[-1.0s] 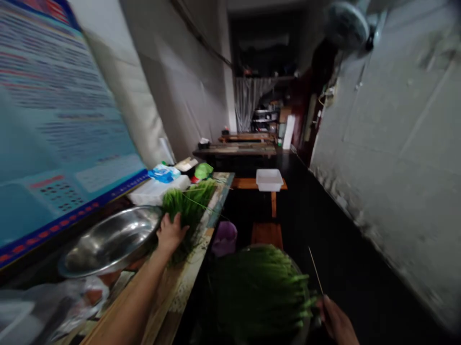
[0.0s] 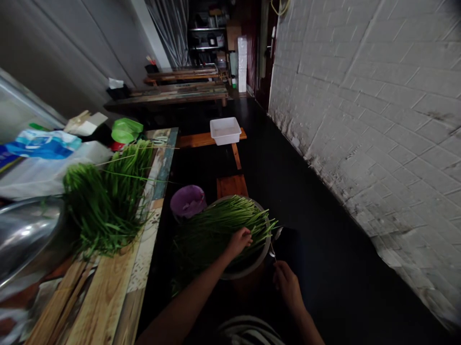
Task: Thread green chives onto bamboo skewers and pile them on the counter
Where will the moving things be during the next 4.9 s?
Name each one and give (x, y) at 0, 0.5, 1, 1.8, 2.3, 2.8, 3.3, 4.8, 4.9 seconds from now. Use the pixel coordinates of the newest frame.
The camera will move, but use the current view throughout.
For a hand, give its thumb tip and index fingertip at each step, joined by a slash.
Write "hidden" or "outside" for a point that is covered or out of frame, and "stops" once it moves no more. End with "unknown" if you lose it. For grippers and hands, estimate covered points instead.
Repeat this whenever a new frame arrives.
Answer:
bamboo skewer: (273, 250) (256, 246) (254, 247) (261, 255) (264, 254) (260, 250) stops
bunch of green chive stalks: (232, 246) (227, 247) (226, 248) (239, 257) stops
left hand: (252, 236)/(253, 237) (247, 232)/(247, 233) (247, 231)/(248, 235) (256, 243)/(258, 245) (257, 241)/(259, 241) (254, 232)/(256, 234) (255, 236)/(257, 240) stops
right hand: (275, 266)/(272, 267) (261, 261)/(257, 261) (260, 263)/(256, 263) (263, 264)/(259, 271) (267, 266)/(264, 272) (264, 265)/(260, 268) stops

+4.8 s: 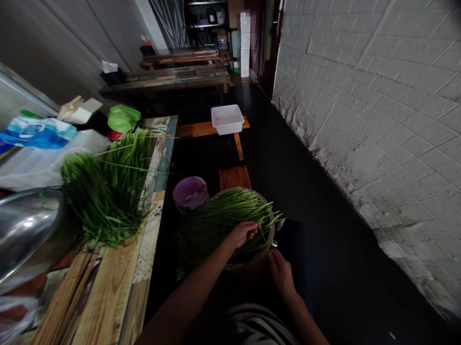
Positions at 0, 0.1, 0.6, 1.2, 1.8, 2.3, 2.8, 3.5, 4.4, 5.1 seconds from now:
left hand: (259, 225)/(261, 229) (258, 227)/(260, 231) (256, 233)/(258, 233) (258, 223)/(259, 225) (258, 227)/(259, 233) (254, 226)/(255, 227) (250, 225)/(252, 225) (252, 221)/(251, 221) (259, 224)/(260, 226) (259, 222)/(260, 226)

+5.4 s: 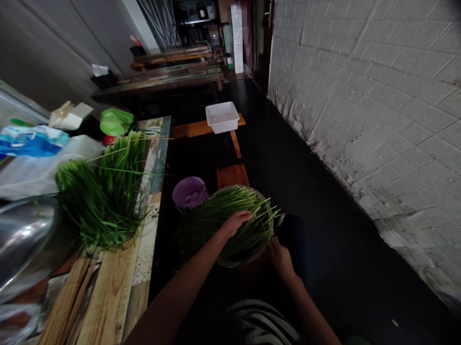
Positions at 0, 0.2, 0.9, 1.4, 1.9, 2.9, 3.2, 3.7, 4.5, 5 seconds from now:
bamboo skewer: (268, 236) (272, 240) (281, 259) (281, 259) (281, 259) (281, 259) (281, 259) (281, 259) (281, 259) (271, 237)
single green chive stalk: hidden hidden (264, 225) (254, 223) (253, 226) (260, 230) (316, 259) outside hidden hidden
left hand: (255, 216)/(256, 217) (257, 218)/(256, 219) (252, 218)/(251, 217) (255, 223)/(255, 222) (253, 225)/(255, 225) (250, 222)/(252, 223) (247, 221)/(246, 221) unknown
right hand: (270, 242)/(267, 248) (268, 228)/(266, 229) (278, 216)/(275, 222) (262, 220)/(260, 223) (262, 223)/(263, 230) (271, 225)/(273, 230) (357, 255)/(352, 258) outside outside (270, 240)/(270, 242)

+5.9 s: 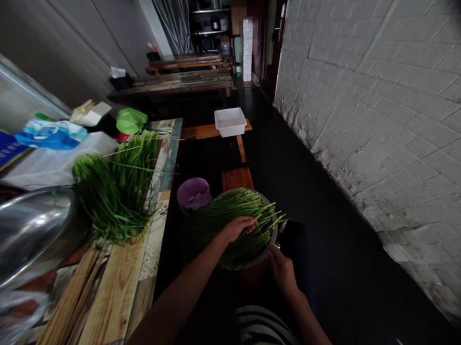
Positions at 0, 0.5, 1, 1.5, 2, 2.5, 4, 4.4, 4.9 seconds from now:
left hand: (256, 221)/(258, 226) (259, 224)/(261, 225) (259, 223)/(260, 222) (262, 220)/(263, 221) (261, 218)/(263, 223) (264, 231)/(263, 235) (266, 221)/(266, 224) (263, 220)/(264, 225) (265, 232)/(264, 236)
right hand: (269, 252)/(264, 249) (275, 252)/(270, 254) (275, 253)/(271, 256) (274, 252)/(269, 253) (272, 249)/(267, 250) (272, 251)/(267, 253) stops

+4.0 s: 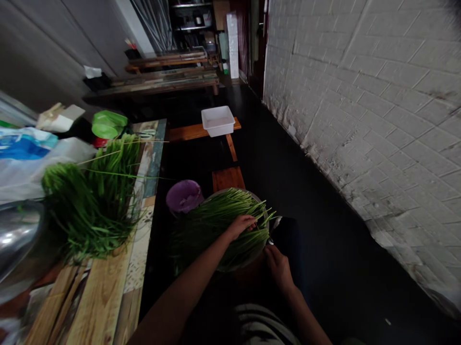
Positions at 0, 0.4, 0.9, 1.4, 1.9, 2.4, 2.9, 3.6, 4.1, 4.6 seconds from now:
bamboo skewer: (261, 237) (261, 237) (262, 242) (266, 246) (265, 244) (264, 241) (263, 237) (262, 236) (262, 236) (260, 231)
left hand: (257, 220)/(258, 223) (254, 219)/(255, 224) (256, 231)/(256, 234) (248, 232)/(250, 233) (248, 227)/(247, 227) (251, 214)/(255, 216) (254, 219)/(256, 221) (254, 218)/(254, 224) (256, 227)/(255, 229) (256, 225)/(248, 232)
right hand: (267, 251)/(262, 250) (267, 250)/(261, 250) (266, 252)/(261, 253) (268, 259)/(265, 262) (267, 255)/(265, 259) (268, 253)/(265, 255) (267, 250)/(262, 249) (268, 248)/(262, 246) (267, 245)/(262, 245) (263, 236)/(259, 238)

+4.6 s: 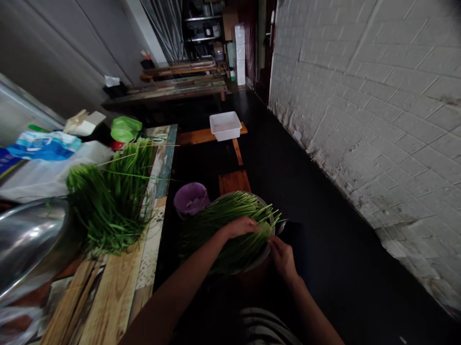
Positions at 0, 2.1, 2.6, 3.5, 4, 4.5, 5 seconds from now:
bamboo skewer: (267, 235) hidden hidden (288, 248) (289, 244) (269, 235) (267, 233)
bunch of green chive stalks: (243, 242) hidden hidden (253, 257) (257, 252) (243, 246) (240, 245)
left hand: (263, 229)/(254, 235) (253, 221)/(256, 219) (245, 223)/(247, 222) (247, 224)/(248, 226) (250, 219)/(251, 221) (251, 213)/(253, 214) (253, 212)/(254, 215)

